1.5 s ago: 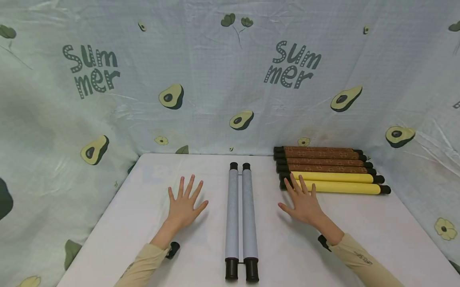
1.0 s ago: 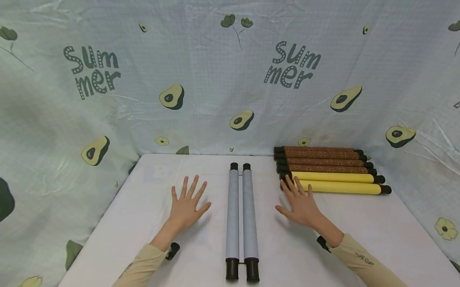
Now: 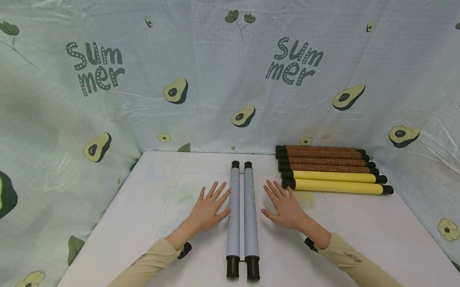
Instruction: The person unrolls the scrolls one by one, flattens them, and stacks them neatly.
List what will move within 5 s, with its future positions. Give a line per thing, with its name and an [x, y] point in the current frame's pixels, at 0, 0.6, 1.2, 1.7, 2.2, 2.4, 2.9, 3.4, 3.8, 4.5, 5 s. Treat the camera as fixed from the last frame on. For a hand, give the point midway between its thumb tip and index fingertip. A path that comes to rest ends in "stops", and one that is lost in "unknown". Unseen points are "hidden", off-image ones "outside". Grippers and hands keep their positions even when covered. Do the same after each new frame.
blue-gray scroll with black ends: [242, 211] [242, 211] [242, 211] [243, 211] [243, 211] [243, 211] [244, 210] [243, 210] [242, 210] [223, 204] [209, 196]
left hand: [227, 199] [236, 209] [233, 208] [231, 201] [229, 201] [230, 201] [226, 199] [220, 205] [218, 203] [200, 195] [184, 186]

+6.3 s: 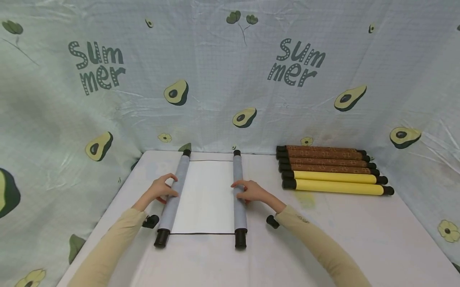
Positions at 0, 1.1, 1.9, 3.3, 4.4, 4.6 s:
left hand: [175, 188] [172, 204] [151, 210] [124, 211] [132, 216] [130, 217]
right hand: [232, 191] [239, 214] [259, 221] [274, 242] [276, 230] [276, 230]

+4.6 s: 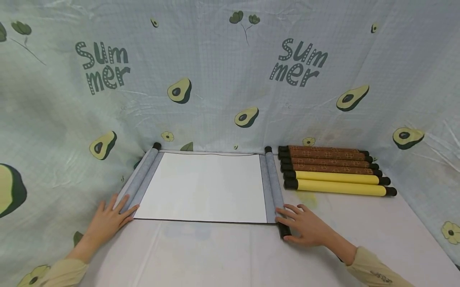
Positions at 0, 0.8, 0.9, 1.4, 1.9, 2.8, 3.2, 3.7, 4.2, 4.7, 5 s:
left hand: [132, 212] [136, 211] [135, 212] [149, 207] [170, 199] [229, 190] [257, 187] [283, 180] [302, 178] [309, 180] [310, 179]
right hand: [276, 228] [273, 230] [273, 231] [275, 227] [287, 217] [313, 203] [324, 199] [333, 193] [339, 189] [339, 187] [337, 184]

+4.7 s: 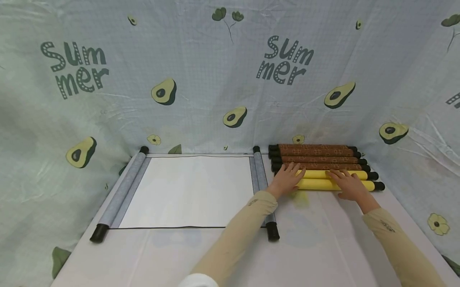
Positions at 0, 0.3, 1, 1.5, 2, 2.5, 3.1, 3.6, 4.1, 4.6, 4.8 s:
yellow scroll with black ends: [327, 179] [327, 179] [327, 179] [330, 182] [333, 185] [322, 183] [305, 182] [298, 177] [289, 182] [278, 185] [275, 185]
left hand: [299, 179] [300, 178] [297, 180] [297, 181] [298, 182] [290, 170] [269, 154] [277, 165] [272, 166] [264, 170] [261, 167]
right hand: [329, 185] [327, 182] [327, 182] [328, 185] [331, 188] [324, 189] [307, 185] [298, 181] [296, 177] [284, 181] [280, 185]

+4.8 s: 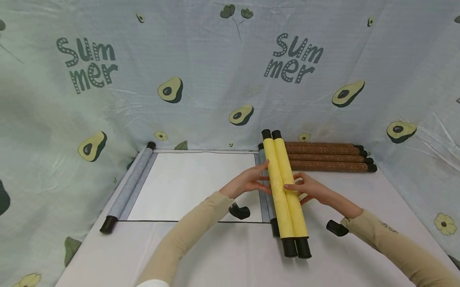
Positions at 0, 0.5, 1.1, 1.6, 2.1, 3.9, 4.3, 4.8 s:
yellow scroll with black ends: [282, 183] [278, 185] [276, 190] [275, 192] [272, 196] [265, 199] stops
left hand: [267, 165] [268, 177] [270, 186] [261, 183] [251, 191] [230, 191] [228, 191] [225, 191]
right hand: [286, 182] [281, 184] [282, 184] [281, 186] [284, 191] [292, 188] stops

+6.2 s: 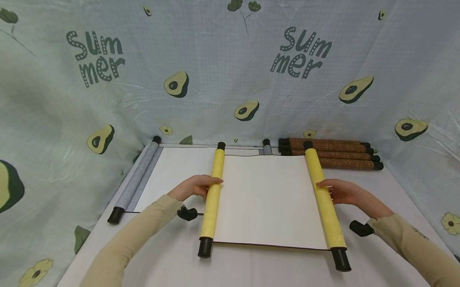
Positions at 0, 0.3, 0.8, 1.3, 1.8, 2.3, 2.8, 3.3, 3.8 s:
right hand: [313, 184] [311, 187] [316, 182] [322, 179] [322, 175] [320, 184] [322, 183] [324, 184] [330, 186]

